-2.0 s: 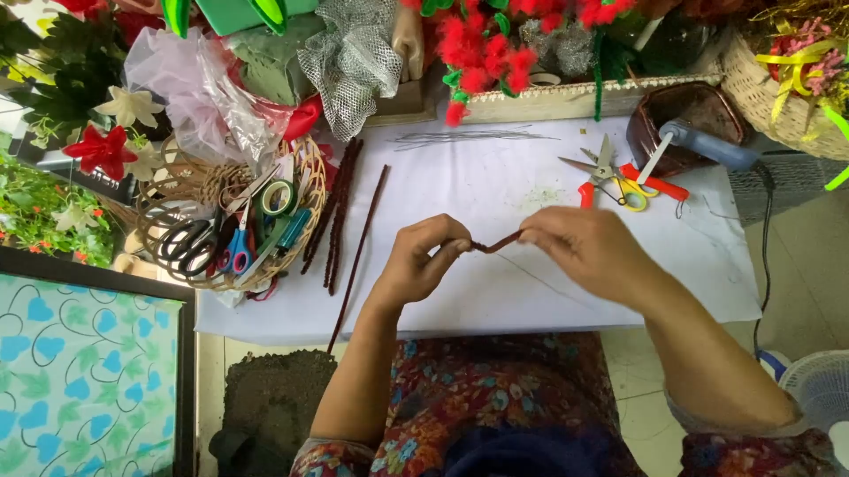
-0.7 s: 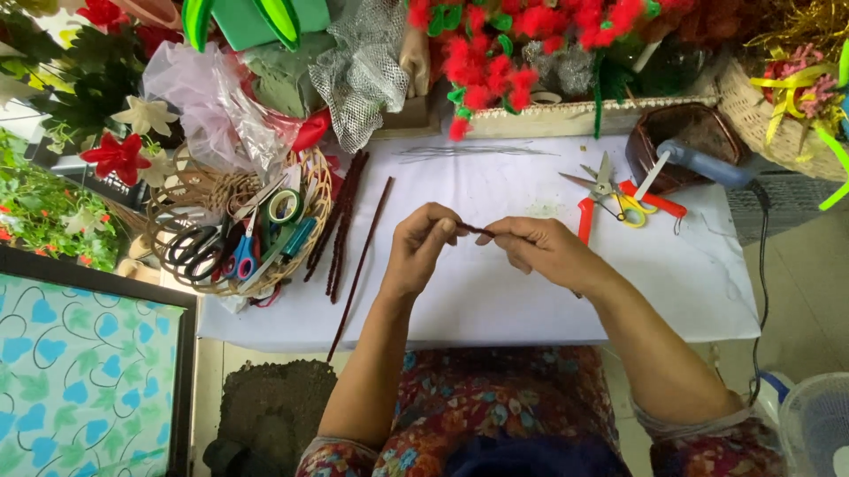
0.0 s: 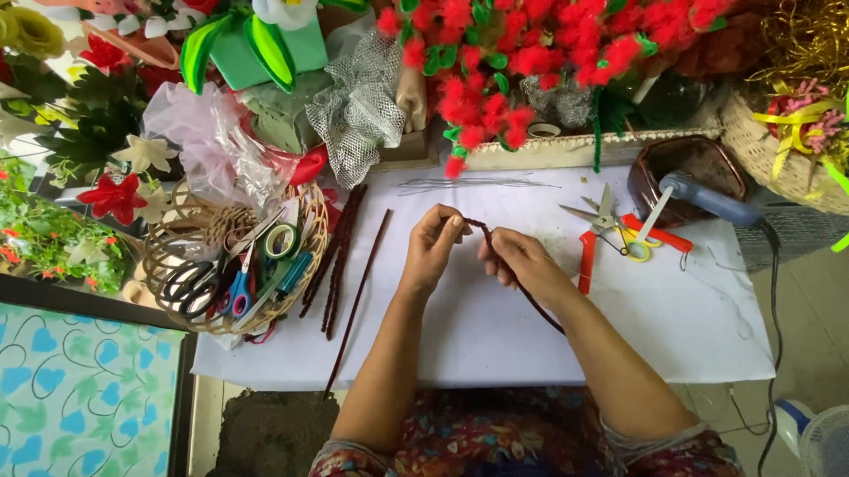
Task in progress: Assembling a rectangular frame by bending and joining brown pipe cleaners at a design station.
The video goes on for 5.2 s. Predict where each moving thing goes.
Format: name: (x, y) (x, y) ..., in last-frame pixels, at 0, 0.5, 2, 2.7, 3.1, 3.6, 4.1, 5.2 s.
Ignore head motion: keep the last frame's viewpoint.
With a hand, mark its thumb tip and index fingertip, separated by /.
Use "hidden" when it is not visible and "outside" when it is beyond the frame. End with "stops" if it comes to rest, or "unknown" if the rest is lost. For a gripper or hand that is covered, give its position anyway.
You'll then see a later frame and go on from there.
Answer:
brown pipe cleaner with thin wire: (486, 233) (480, 223) (492, 217) (487, 225) (489, 223) (484, 245) stops
left hand: (460, 217)/(465, 224) (456, 214)/(471, 214) (455, 198)/(477, 207) (482, 220)/(486, 217) (478, 226)/(480, 227) (474, 232)/(475, 234) (469, 246)/(472, 254) (468, 253)/(470, 258)
right hand: (493, 237)/(481, 256) (485, 229)/(492, 258) (502, 215)/(508, 247) (498, 226)/(514, 253) (498, 226)/(505, 249) (487, 259)/(500, 268) (498, 228)/(495, 236) (504, 226)/(501, 232)

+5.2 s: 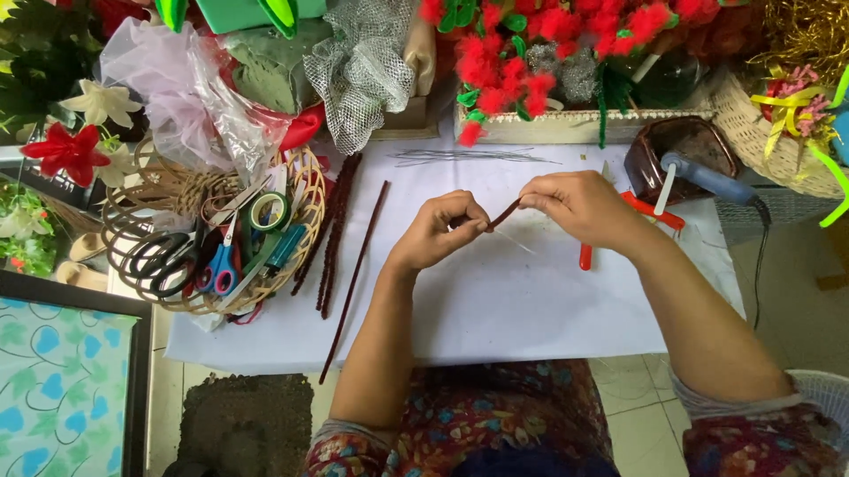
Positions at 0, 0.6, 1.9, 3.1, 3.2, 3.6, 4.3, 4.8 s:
brown pipe cleaner with thin wire: (500, 219) (491, 221) (493, 212) (499, 220) (494, 216) (484, 208) (480, 188) (482, 198)
left hand: (485, 227)/(487, 232) (476, 207)/(476, 209) (474, 213)/(476, 216) (478, 219)/(478, 220) (474, 214)/(475, 218) (469, 208)/(471, 211) (435, 170)/(452, 156) (440, 167)/(458, 172)
right hand: (523, 199)/(516, 206) (512, 242)/(498, 227) (527, 203)/(513, 202) (537, 209)/(512, 206) (525, 209)/(499, 209) (501, 214)/(492, 217) (494, 196)/(486, 199) (497, 202)/(488, 208)

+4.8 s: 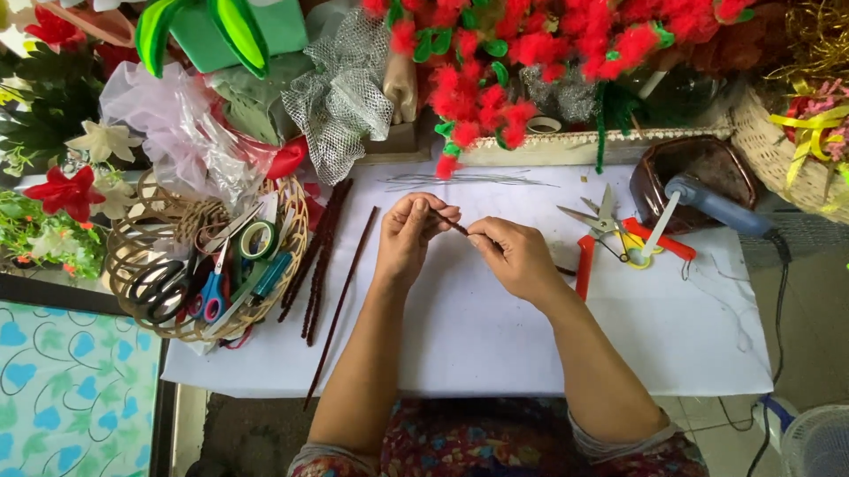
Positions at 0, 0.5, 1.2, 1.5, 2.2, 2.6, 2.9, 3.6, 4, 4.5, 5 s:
brown pipe cleaner with thin wire: (463, 231) (467, 223) (463, 223) (462, 229) (465, 242) (463, 227) (462, 212) (464, 226) (468, 231) (465, 232) (455, 215)
left hand: (421, 198)/(440, 203) (434, 204)/(444, 189) (445, 205)/(457, 203) (449, 207)/(460, 209) (446, 211)/(458, 222) (437, 205)/(448, 213) (427, 201)/(437, 200) (431, 201)/(442, 208) (439, 207)/(452, 216) (438, 207)/(448, 214) (420, 197)/(432, 202)
right hand: (477, 236)/(468, 242) (481, 229)/(470, 235) (475, 230)/(470, 234) (470, 234)/(466, 234) (482, 237)/(477, 234) (481, 224)/(475, 227) (469, 234)/(464, 233) (472, 235)/(470, 238) (493, 222)/(489, 223) (486, 227)/(476, 229) (456, 242)/(454, 240)

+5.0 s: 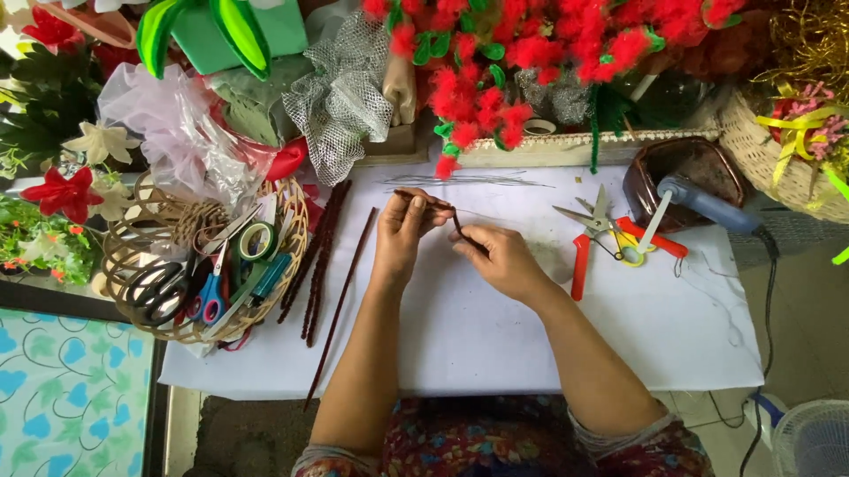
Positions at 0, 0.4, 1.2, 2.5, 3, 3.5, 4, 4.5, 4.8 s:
left hand: (419, 197)/(430, 202) (432, 204)/(442, 211) (423, 200)/(434, 204) (414, 204)/(430, 200) (443, 212)/(451, 210) (452, 217)/(454, 227) (450, 220)/(453, 228) (447, 213)/(451, 222) (450, 220)/(450, 228)
right hand: (455, 241)/(453, 239) (476, 226)/(472, 231) (480, 231)/(463, 231) (465, 231)/(463, 233) (468, 229)/(467, 227) (469, 234)/(464, 231) (468, 235)/(463, 229) (459, 247)/(470, 257) (469, 249)/(476, 260)

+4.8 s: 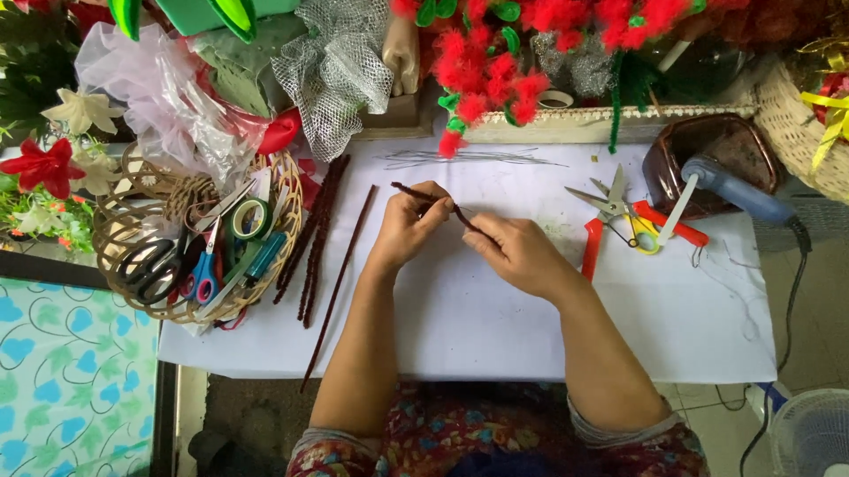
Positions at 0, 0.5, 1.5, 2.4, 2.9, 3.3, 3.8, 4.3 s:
brown pipe cleaner with thin wire: (456, 209) (463, 229) (456, 212) (453, 198) (463, 226) (458, 209) (456, 204) (462, 221)
left hand: (453, 202)/(452, 210) (459, 224)/(460, 232) (446, 207)/(447, 212) (446, 195)/(447, 199) (455, 220)/(454, 228) (448, 204)/(452, 208) (446, 200)/(447, 205) (454, 215)/(455, 222)
right hand: (472, 235)/(479, 246) (493, 205)/(491, 223) (476, 221)/(476, 235) (467, 228)/(469, 238) (489, 212)/(488, 224) (476, 219)/(472, 231) (466, 235)/(481, 253) (492, 209)/(492, 223)

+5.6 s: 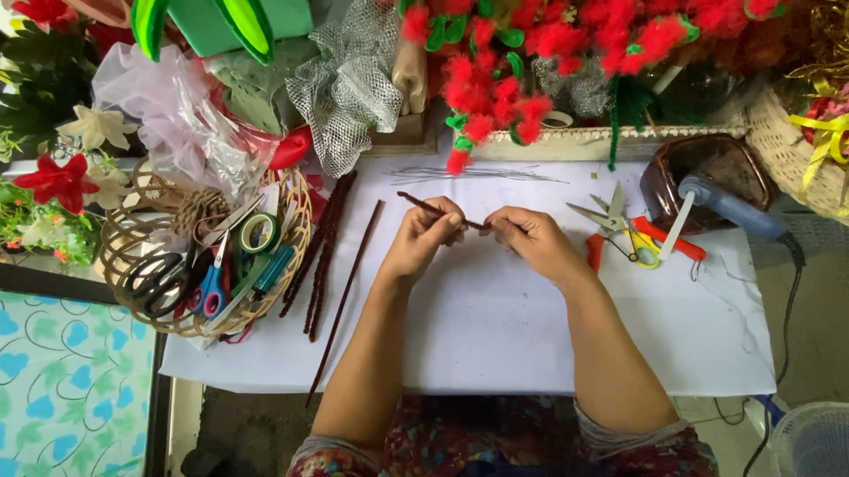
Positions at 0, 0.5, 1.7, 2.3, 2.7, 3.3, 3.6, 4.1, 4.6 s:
brown pipe cleaner with thin wire: (468, 223) (465, 209) (459, 203) (461, 198) (458, 203) (462, 204) (464, 205) (464, 206) (452, 225)
left hand: (460, 217)/(464, 225) (458, 209)/(458, 214) (451, 199)/(454, 203) (442, 189)/(460, 184) (437, 193)/(453, 188) (415, 183)/(441, 171) (405, 180)/(440, 170) (451, 199)/(470, 184) (486, 226)/(482, 242)
right hand: (494, 218)/(489, 236) (477, 241)/(481, 250) (475, 225)/(472, 231) (494, 211)/(486, 229) (488, 213)/(483, 239) (492, 214)/(481, 234) (493, 215)/(481, 232) (493, 217)/(487, 240) (482, 229)/(488, 256)

